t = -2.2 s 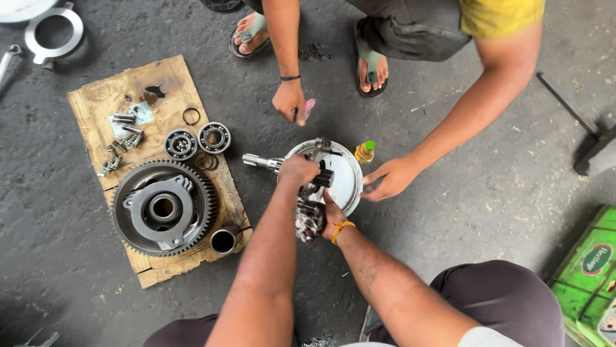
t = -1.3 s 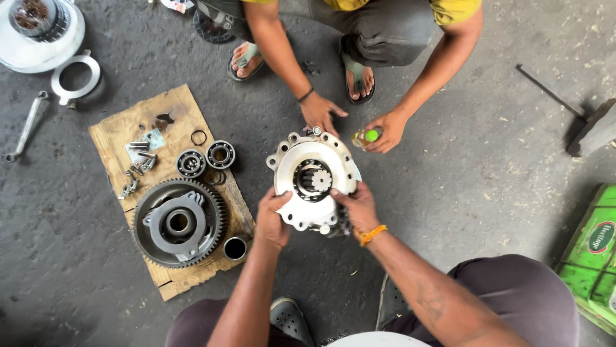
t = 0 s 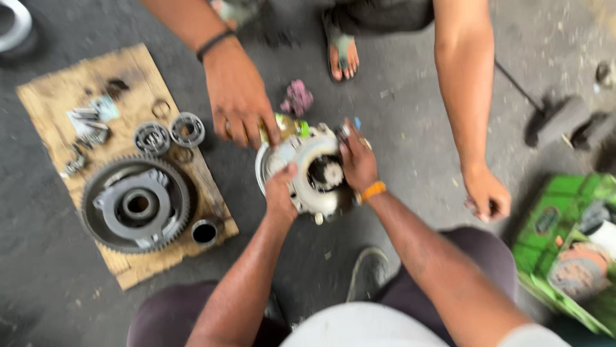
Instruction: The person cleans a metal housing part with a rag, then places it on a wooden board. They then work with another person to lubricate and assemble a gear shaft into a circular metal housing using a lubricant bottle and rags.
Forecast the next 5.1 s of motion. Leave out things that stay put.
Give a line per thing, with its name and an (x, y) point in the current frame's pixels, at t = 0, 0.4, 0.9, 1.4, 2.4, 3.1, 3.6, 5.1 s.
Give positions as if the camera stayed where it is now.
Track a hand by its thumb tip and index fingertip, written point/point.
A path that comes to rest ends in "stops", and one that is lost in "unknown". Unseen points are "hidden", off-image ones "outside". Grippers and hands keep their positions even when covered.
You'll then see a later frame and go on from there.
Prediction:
round metal housing with splined gear shaft: (316, 173) (308, 166) (309, 170) (319, 179) (298, 173) (306, 161) (321, 181) (330, 182)
dirty multicoloured rag: (352, 129) (360, 159) (345, 151) (315, 123) (291, 173) (316, 180) hidden (306, 184)
left hand: (293, 166)/(301, 161) (275, 155)/(276, 150) (278, 159)/(276, 155) (286, 160)/(291, 159) (272, 161)/(276, 159) (273, 156)/(276, 155) (296, 160)/(297, 159) (297, 164)/(299, 163)
right hand: (342, 146)/(346, 122) (352, 192)/(333, 177) (346, 160)/(345, 157) (318, 138)/(313, 127) (310, 179)/(301, 177) (330, 194)/(309, 190) (338, 152)/(337, 147) (296, 192)/(302, 193)

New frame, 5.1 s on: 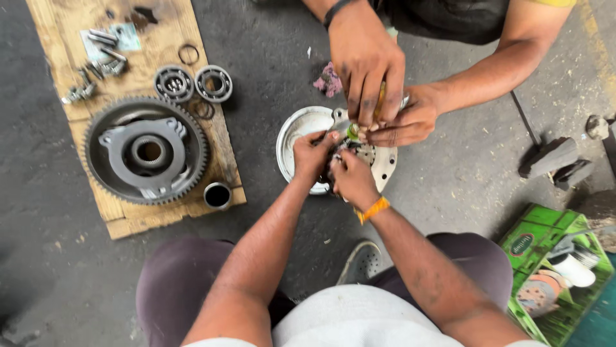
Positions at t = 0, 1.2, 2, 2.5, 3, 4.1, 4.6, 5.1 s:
round metal housing with splined gear shaft: (364, 160) (351, 145) (361, 145) (370, 147) (350, 142) (363, 144) (360, 148) (359, 141)
dirty multicoloured rag: (343, 157) (334, 165) (334, 158) (343, 110) (354, 146) (402, 150) (369, 127) hidden
left hand: (335, 136)/(334, 135) (324, 127)/(322, 127) (330, 128)/(326, 131) (328, 134)/(328, 132) (326, 127)/(323, 133) (343, 124)/(337, 147) (348, 136)/(342, 140) (344, 127)/(334, 127)
right hand: (333, 164)/(335, 166) (339, 177)/(338, 156) (337, 170)/(341, 137) (331, 133)/(345, 112) (372, 153)/(375, 151) (420, 143)/(419, 133) (373, 124)/(369, 123) (388, 114)/(391, 109)

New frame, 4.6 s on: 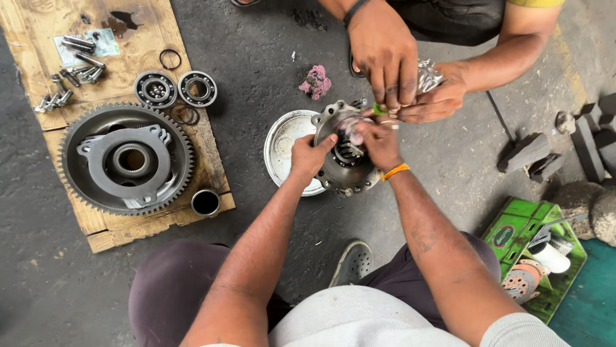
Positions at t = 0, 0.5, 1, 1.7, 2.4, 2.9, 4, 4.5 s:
round metal housing with splined gear shaft: (346, 150) (344, 144) (345, 151) (347, 166) (347, 162) (343, 152) (341, 137) (340, 147)
dirty multicoloured rag: (353, 129) hidden hidden hidden (341, 103) hidden (373, 143) (377, 139)
left hand: (333, 138)/(327, 143) (329, 130)/(319, 130) (320, 125)/(318, 128) (329, 142)/(320, 127) (328, 132)/(324, 131) (302, 111)/(317, 138) (329, 128)/(315, 126) (325, 136)/(308, 130)
right hand: (358, 126)/(353, 125) (371, 116)/(373, 112) (372, 127)/(381, 111) (323, 137)/(313, 133) (346, 113)/(337, 107) (321, 137)/(314, 133) (383, 139)/(379, 129) (382, 129)/(376, 124)

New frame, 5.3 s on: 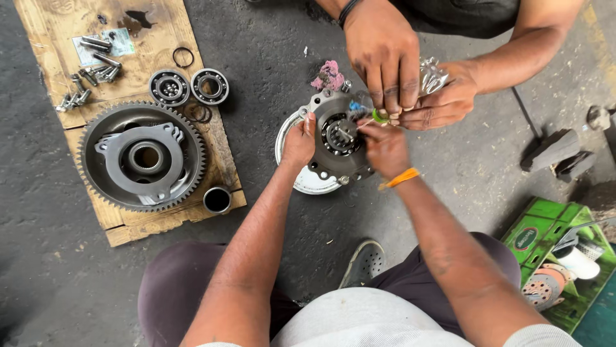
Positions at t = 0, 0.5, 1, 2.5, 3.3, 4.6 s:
round metal housing with splined gear shaft: (339, 137) (352, 145) (357, 144) (360, 145) (345, 137) (354, 176)
dirty multicoloured rag: (358, 108) (352, 147) (353, 144) (376, 162) hidden (359, 219)
left hand: (312, 116)/(313, 129) (342, 127)/(332, 132) (344, 125)/(336, 135) (345, 123)/(329, 133) (326, 132)/(318, 124) (332, 162)/(333, 172)
right hand: (365, 133)/(360, 128) (368, 160)/(353, 156) (354, 147)/(357, 134) (374, 163)/(371, 144) (342, 154)/(334, 153) (343, 200)/(338, 189)

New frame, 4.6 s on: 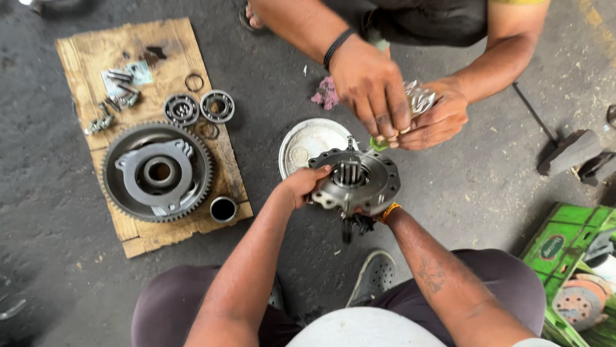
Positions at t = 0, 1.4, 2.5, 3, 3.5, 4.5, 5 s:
round metal housing with splined gear shaft: (353, 180) (346, 186) (332, 171) (331, 170) (329, 172) (333, 167) (330, 172)
dirty multicoloured rag: (360, 223) (359, 208) (369, 193) (324, 136) (328, 140) (357, 155) (348, 156)
clear lubricant bottle with green cap: (412, 104) (412, 104) (412, 104) (412, 104) (412, 104) (412, 104) (345, 128)
left hand: (330, 166)/(333, 178) (334, 150)/(330, 151) (325, 162)/(304, 156) (321, 171)/(298, 153) (320, 168)/(298, 152) (320, 162)/(302, 141) (318, 167)/(319, 153)
right hand: (343, 204)/(338, 194) (339, 195)/(340, 195) (359, 164)/(353, 173) (371, 146)/(371, 151) (332, 158)/(326, 152) (372, 162)/(379, 157) (350, 138)/(345, 112)

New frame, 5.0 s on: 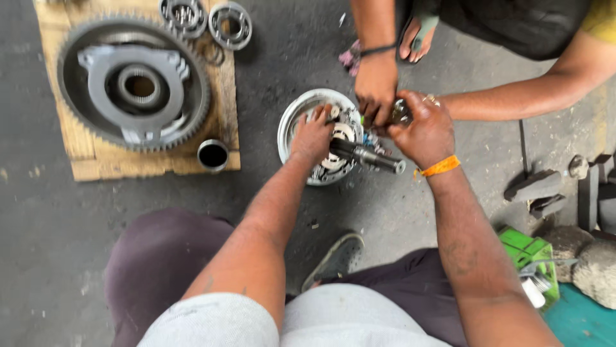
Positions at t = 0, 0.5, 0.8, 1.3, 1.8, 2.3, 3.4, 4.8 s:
clear lubricant bottle with green cap: (398, 113) (381, 138) (368, 144) (365, 146) (374, 155) (366, 174) (355, 165) (381, 127)
left hand: (327, 138)/(332, 123) (309, 132)/(302, 125) (317, 127)/(313, 131) (314, 138)/(307, 134) (318, 134)/(312, 136) (314, 164)/(311, 151) (314, 155)/(304, 152) (320, 166)/(327, 144)
right hand: (391, 123)/(398, 92) (371, 142)/(382, 120) (357, 142)/(366, 127) (351, 144)/(370, 133) (362, 157)/(377, 149) (362, 175)/(376, 168) (350, 164)/(364, 154) (382, 128)/(393, 114)

